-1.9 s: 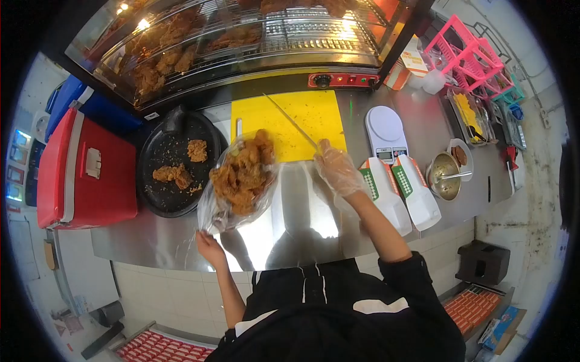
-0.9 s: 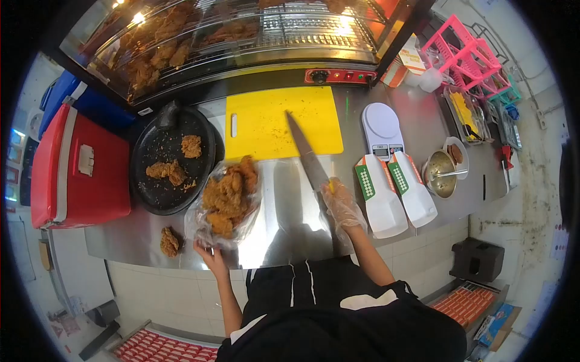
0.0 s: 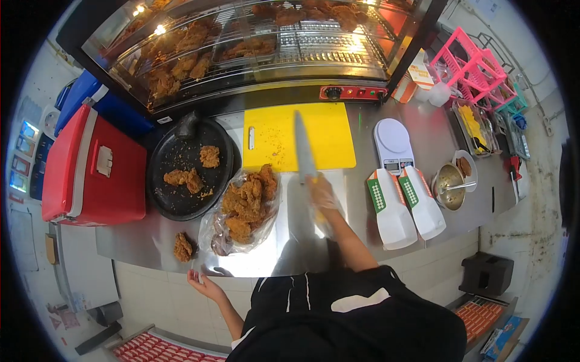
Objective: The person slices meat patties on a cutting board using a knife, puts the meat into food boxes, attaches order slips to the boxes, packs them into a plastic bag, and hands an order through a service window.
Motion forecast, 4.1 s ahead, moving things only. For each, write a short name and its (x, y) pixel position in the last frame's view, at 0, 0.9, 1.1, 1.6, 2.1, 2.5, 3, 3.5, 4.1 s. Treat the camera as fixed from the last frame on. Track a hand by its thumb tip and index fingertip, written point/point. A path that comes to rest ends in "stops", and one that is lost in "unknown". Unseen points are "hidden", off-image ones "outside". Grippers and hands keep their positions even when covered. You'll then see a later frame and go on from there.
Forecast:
knife with yellow handle: (307, 166) (294, 169) (285, 171) (314, 161) (308, 167) stops
clear plastic bag of fried chicken: (244, 209) (244, 209) (244, 209) (244, 209) (244, 209) (242, 207) (240, 210) (235, 213) (230, 218)
single piece of fried chicken: (184, 246) (184, 246) (184, 246) (180, 245) (210, 232) hidden hidden hidden hidden
left hand: (201, 276)/(189, 271) (202, 271)/(192, 265) (200, 267)/(190, 261) (191, 249)/(167, 239) (224, 240)/(205, 221) (231, 251)/(222, 240) (205, 256)/(197, 239) (210, 252)/(210, 254) (216, 247)/(188, 250)
right hand: (307, 177)/(316, 177) (291, 181)/(304, 180) (286, 185)/(297, 183) (319, 170)/(331, 167) (296, 209)/(301, 192) (232, 249)/(220, 237) (218, 244)/(210, 228) (217, 254)/(205, 240) (226, 217)/(227, 204)

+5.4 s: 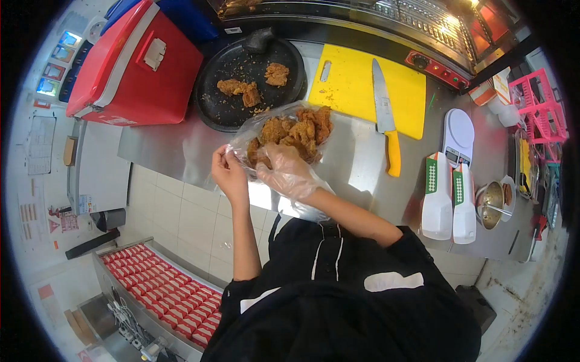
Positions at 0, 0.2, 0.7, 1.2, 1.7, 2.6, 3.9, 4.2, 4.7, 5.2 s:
clear plastic bag of fried chicken: (283, 138) (285, 140) (284, 142) (285, 139) (259, 137) (192, 158) (193, 159) (191, 153) (189, 147) (191, 143)
handful of fried chicken pieces: (253, 87) (253, 87) (253, 87) (253, 87) (253, 87) (223, 82) (172, 163) hidden hidden hidden
left hand: (231, 152)/(229, 144) (230, 155)/(229, 153) (233, 167)/(206, 153) (273, 178)/(282, 173) (125, 176)/(129, 138) (105, 183)/(125, 147) (93, 195)/(113, 149) (90, 134)/(107, 108) (137, 117)/(140, 109) (383, 159)/(383, 144)
right hand: (264, 167)/(265, 155) (258, 155)/(248, 148) (326, 123)/(328, 122) (321, 122)/(325, 121) (273, 50)/(283, 68) (230, 69)/(231, 63) (173, 172)/(166, 156) (210, 149)/(215, 132) (457, 209)/(462, 203) (520, 232)/(521, 229)

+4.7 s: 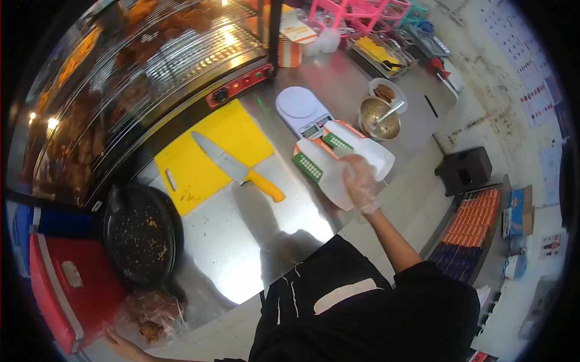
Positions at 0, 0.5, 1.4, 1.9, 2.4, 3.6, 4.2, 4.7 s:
round brown meat patty: (385, 92) (385, 92) (385, 92) (396, 71) (191, 178) stops
left hand: (106, 331)/(102, 323) (243, 223)/(233, 213) (326, 195)/(311, 190) (306, 228)/(293, 224) (210, 286)/(199, 280) (289, 184)/(280, 174) (302, 177)/(292, 167) (293, 186)/(281, 178)
right hand: (345, 170)/(344, 161) (423, 104)/(422, 100) (392, 97)/(381, 80) (395, 75)/(388, 66) (196, 188)/(184, 179) (389, 105)/(379, 88) (380, 95)/(386, 83) (382, 87)/(379, 88)

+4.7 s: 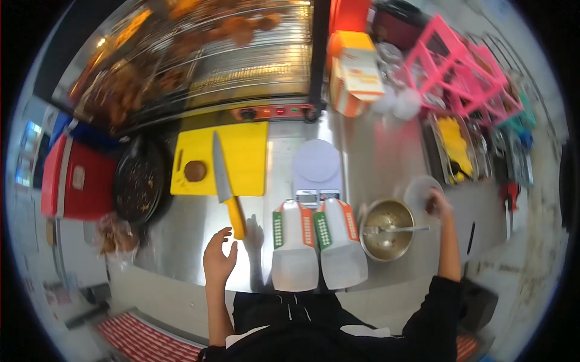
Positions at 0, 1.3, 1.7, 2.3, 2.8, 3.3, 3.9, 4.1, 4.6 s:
knife with yellow handle: (225, 186) (179, 202) (158, 209) (147, 209) (234, 230) (259, 191) (253, 194) (250, 197) (233, 179)
round brown meat patty: (432, 205) (235, 165) (235, 165) (235, 165) (235, 165) (235, 164) (229, 174) stops
left hand: (234, 243)/(229, 230) (146, 260)/(146, 253) (150, 274)/(150, 269) (156, 278)/(156, 273) (162, 223)/(162, 219) (224, 177)/(224, 154) (221, 189)/(216, 170) (218, 188)/(212, 173) (201, 169)/(198, 154)
right hand: (428, 192)/(425, 190) (172, 228)/(178, 213) (167, 229)/(156, 215) (144, 215)/(152, 223) (226, 253)/(233, 251) (258, 213)/(264, 213) (252, 217)/(259, 216) (250, 221)/(255, 219) (237, 201)/(241, 201)

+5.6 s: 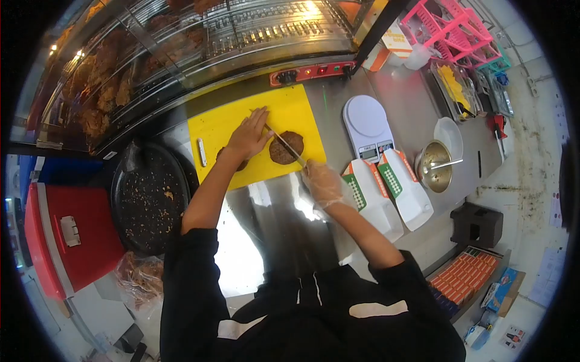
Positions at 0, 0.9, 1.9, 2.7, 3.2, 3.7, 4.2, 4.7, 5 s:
knife with yellow handle: (295, 155) (291, 152) (302, 152) (299, 150) (297, 147) (303, 154) (298, 152) (291, 167) (285, 169)
left hand: (271, 130)/(266, 109) (263, 123)/(262, 106) (274, 127)/(279, 108) (268, 129)/(275, 104) (268, 124)/(271, 98) (271, 133)/(279, 110) (269, 132)/(277, 105) (253, 138)/(262, 111) (253, 144)/(263, 116)
right hand: (304, 167)/(309, 167) (303, 165)/(305, 164) (316, 171)/(315, 171) (308, 164)/(310, 164) (308, 163)/(310, 160) (315, 174)/(318, 171) (309, 173)/(312, 171) (302, 187)/(303, 178) (299, 193)/(298, 184)

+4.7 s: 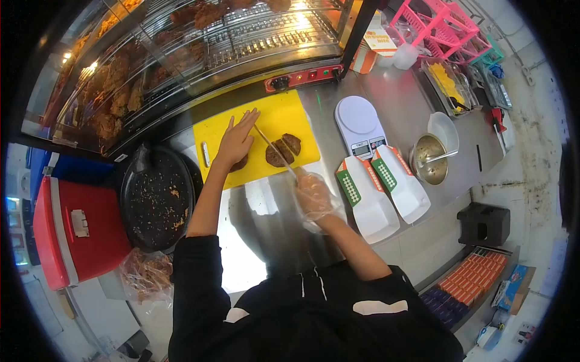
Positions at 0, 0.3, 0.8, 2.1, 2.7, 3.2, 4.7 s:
knife with yellow handle: (285, 162) (280, 164) (279, 160) (276, 149) (308, 168) (304, 179) (324, 176)
left hand: (250, 138)/(258, 113) (251, 143)/(258, 118) (254, 141)/(261, 118) (257, 177)/(249, 164) (274, 168)/(258, 156) (275, 178)/(257, 171) (276, 157)/(261, 143)
right hand: (296, 180)/(296, 172) (292, 186)/(293, 179) (290, 178)/(291, 178) (288, 167)/(290, 166) (319, 191)/(325, 188) (319, 199)/(321, 193) (337, 197)/(337, 187)

